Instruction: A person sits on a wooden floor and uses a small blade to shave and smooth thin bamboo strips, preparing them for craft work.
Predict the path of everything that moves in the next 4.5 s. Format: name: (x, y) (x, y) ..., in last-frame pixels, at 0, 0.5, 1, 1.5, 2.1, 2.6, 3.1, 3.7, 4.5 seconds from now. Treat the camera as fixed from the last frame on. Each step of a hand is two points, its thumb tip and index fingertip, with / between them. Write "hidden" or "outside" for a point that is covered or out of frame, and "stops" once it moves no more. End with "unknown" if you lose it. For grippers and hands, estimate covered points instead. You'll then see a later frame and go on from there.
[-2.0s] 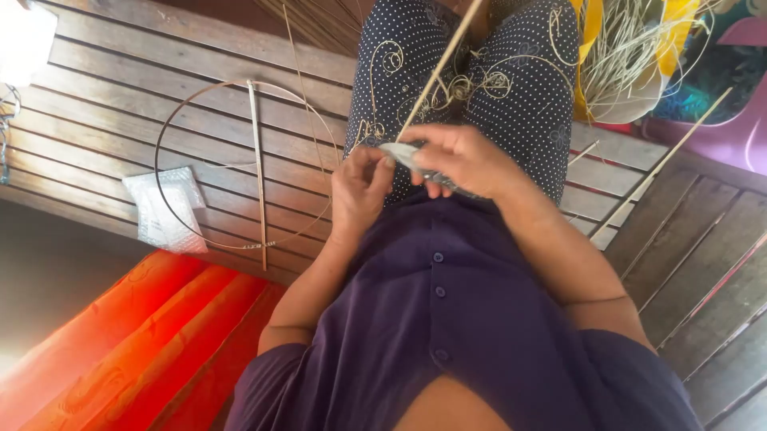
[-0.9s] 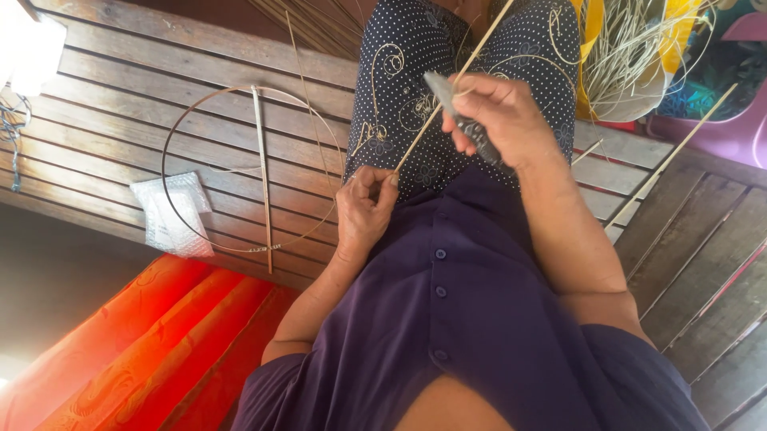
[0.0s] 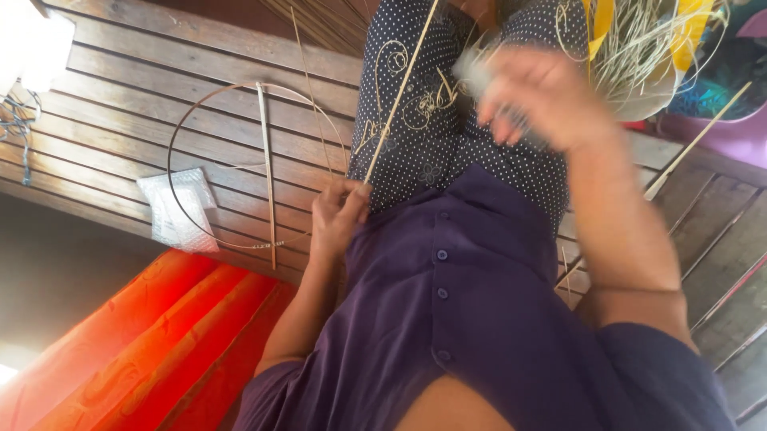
small knife with dark handle: (497, 102) (450, 170) (475, 137) (544, 76) (471, 157) (523, 105) (623, 56) (478, 135) (607, 96)
thin bamboo strip: (404, 84) (475, 83) (471, 93) (474, 104) (478, 93) (482, 105) (420, 101) (297, 24) (518, 56)
left hand: (366, 185)/(366, 200) (413, 177)/(415, 185) (400, 198)/(401, 206) (383, 215)/(382, 226) (405, 190)/(399, 203) (391, 218)/(386, 228) (312, 196)/(316, 200) (353, 16)/(355, 30) (316, 45)/(320, 50)
right hand: (491, 90)/(480, 84) (441, 162)/(419, 143) (465, 123)/(445, 109) (531, 51)/(525, 53) (454, 142)/(448, 157) (510, 83)/(499, 96) outside/(632, 8) (472, 113)/(460, 63) (642, 65)/(630, 57)

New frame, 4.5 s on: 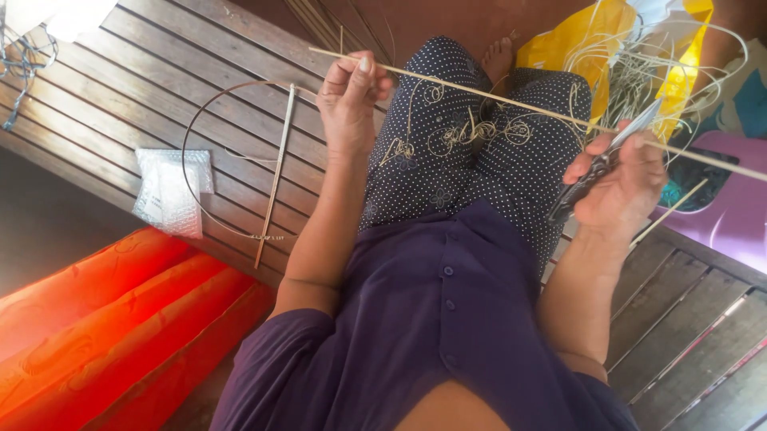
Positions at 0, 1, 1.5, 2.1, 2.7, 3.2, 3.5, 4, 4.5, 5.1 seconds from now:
small knife with dark handle: (603, 159) (475, 189) (490, 180) (519, 161) (449, 180) (473, 180) (529, 145) (455, 190) (484, 176) (486, 177)
thin bamboo strip: (539, 110) (535, 115) (515, 122) (499, 139) (496, 106) (492, 123) (497, 134) (497, 123) (499, 131) (492, 127)
left hand: (370, 62)/(371, 68) (457, 172)/(456, 169) (439, 192)/(438, 187) (397, 226)/(393, 225) (429, 172)/(433, 171) (420, 192)/(421, 191) (400, 213)/(397, 218) (426, 184)/(426, 185) (421, 195)/(421, 197) (422, 192)/(422, 192)
right hand: (634, 139)/(625, 132) (466, 171)/(452, 157) (483, 159)/(472, 144) (509, 137)/(498, 135) (445, 164)/(432, 158) (462, 164)/(454, 167) (518, 117)/(516, 131) (449, 178)/(435, 164) (478, 160)/(466, 145) (481, 158)/(465, 139)

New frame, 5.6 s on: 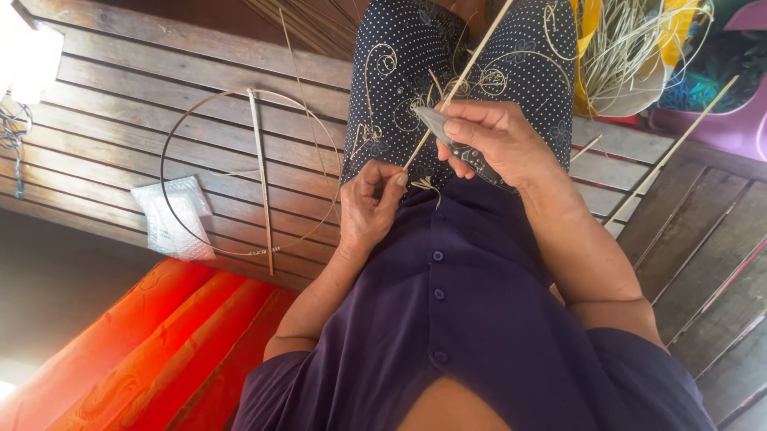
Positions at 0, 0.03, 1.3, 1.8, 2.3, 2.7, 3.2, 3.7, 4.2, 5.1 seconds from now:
small knife with dark handle: (459, 146) (459, 146) (454, 144) (504, 104) (485, 124) (513, 98) (579, 55) (442, 170) (489, 129) (456, 169)
thin bamboo strip: (458, 84) (458, 84) (454, 89) (457, 102) (460, 106) (458, 110) (388, 97) (467, 79) (474, 96) (474, 92)
left hand: (400, 174)/(401, 174) (401, 173)/(401, 174) (388, 183)/(389, 185) (384, 196)/(383, 203) (387, 197)/(385, 201) (373, 207)/(373, 211) (336, 205)/(335, 216) (404, 180)/(410, 183) (396, 203)/(403, 209) (410, 186)/(416, 191)
right hand: (446, 130)/(428, 116) (446, 129)/(428, 114) (442, 130)/(423, 115) (487, 77)/(473, 80) (469, 105)/(462, 110) (496, 74)/(497, 78) (575, 8)/(565, 28) (430, 159)/(410, 145) (475, 109)/(460, 112) (445, 155)/(428, 143)

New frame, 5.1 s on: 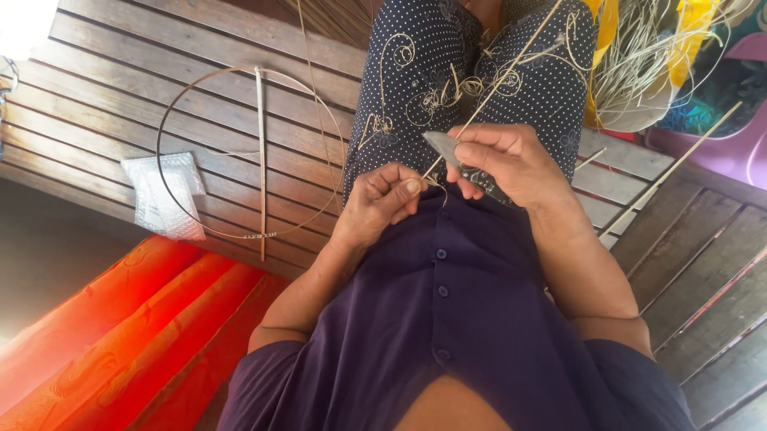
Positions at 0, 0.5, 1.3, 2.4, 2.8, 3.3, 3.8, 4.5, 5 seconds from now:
small knife with dark handle: (466, 168) (472, 164) (502, 137) (475, 154) (446, 174) (492, 160) (540, 129) (493, 163) (464, 180)
thin bamboo strip: (491, 92) (492, 91) (488, 108) (454, 77) (503, 84) (513, 104) (508, 114) (517, 105) (535, 86)
left hand: (418, 182)/(423, 187) (409, 187)/(412, 190) (397, 202)/(400, 205) (396, 167)/(395, 166) (421, 173)/(418, 170) (406, 196)/(406, 190) (390, 211)/(390, 211) (409, 200)/(410, 196) (435, 168)/(440, 170)
right hand: (456, 153)/(440, 140) (461, 148)/(442, 141) (489, 114)/(475, 111) (467, 138)/(453, 124) (439, 162)/(424, 157) (482, 139)/(468, 141) (534, 105)/(516, 105) (487, 144)/(468, 144) (455, 169)/(437, 148)

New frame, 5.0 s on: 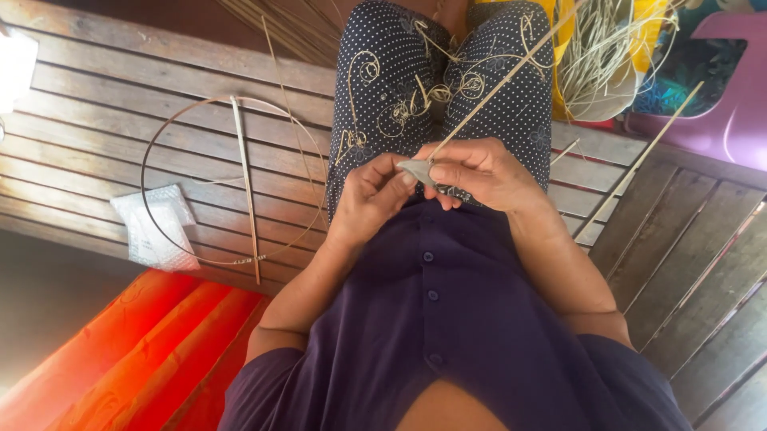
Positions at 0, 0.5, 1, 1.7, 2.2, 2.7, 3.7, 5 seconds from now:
small knife with dark handle: (441, 184) (471, 163) (519, 123) (470, 166) (511, 130) (537, 114) (438, 152) (553, 74)
thin bamboo strip: (497, 87) (497, 98) (488, 116) (504, 97) (477, 123) (410, 116) (468, 70) (396, 115)
left hand: (412, 176)/(418, 177) (403, 198)/(408, 199) (383, 213)/(388, 214) (399, 198)/(404, 197) (380, 209)/(382, 208) (357, 183)/(360, 184) (403, 142)/(408, 139) (349, 176)/(349, 176)
right hand: (431, 175)/(411, 156) (467, 148)/(446, 141) (517, 101)/(496, 101) (465, 150)/(444, 147) (511, 109)/(492, 115) (540, 87)/(522, 74) (424, 133)/(408, 117) (551, 24)/(552, 43)

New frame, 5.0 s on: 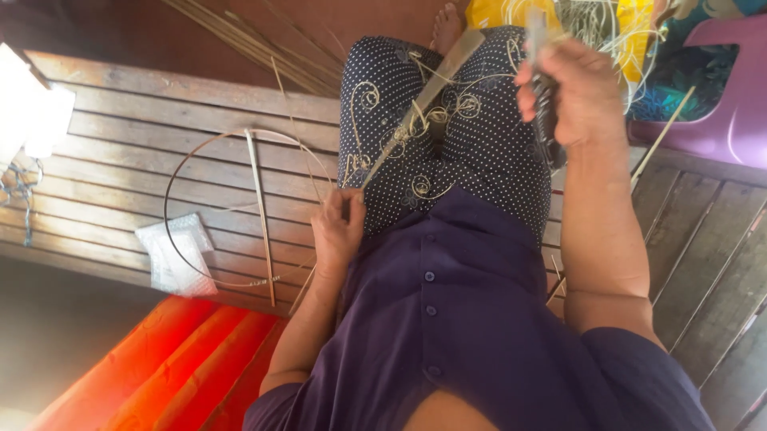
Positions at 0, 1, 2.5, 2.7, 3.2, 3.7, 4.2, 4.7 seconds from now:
small knife with dark handle: (543, 91) (451, 155) (437, 182) (458, 171) (505, 122) (429, 200) (464, 166) (532, 106)
thin bamboo strip: (398, 138) (429, 136) (444, 108) (458, 112) (447, 143) (448, 108) (458, 126) (417, 136)
left hand: (357, 197)/(356, 198) (391, 189)/(390, 189) (402, 194)/(406, 196) (402, 201)/(406, 204) (382, 227)/(380, 235) (396, 194)/(399, 194) (392, 213)/(394, 215) (367, 217)/(368, 225)
right hand: (536, 47)/(538, 63) (437, 137)/(423, 130) (427, 168)/(410, 157) (444, 156)/(427, 144) (490, 103)/(487, 106) (414, 188)/(395, 173) (450, 149)/(435, 149) (527, 75)/(518, 70)

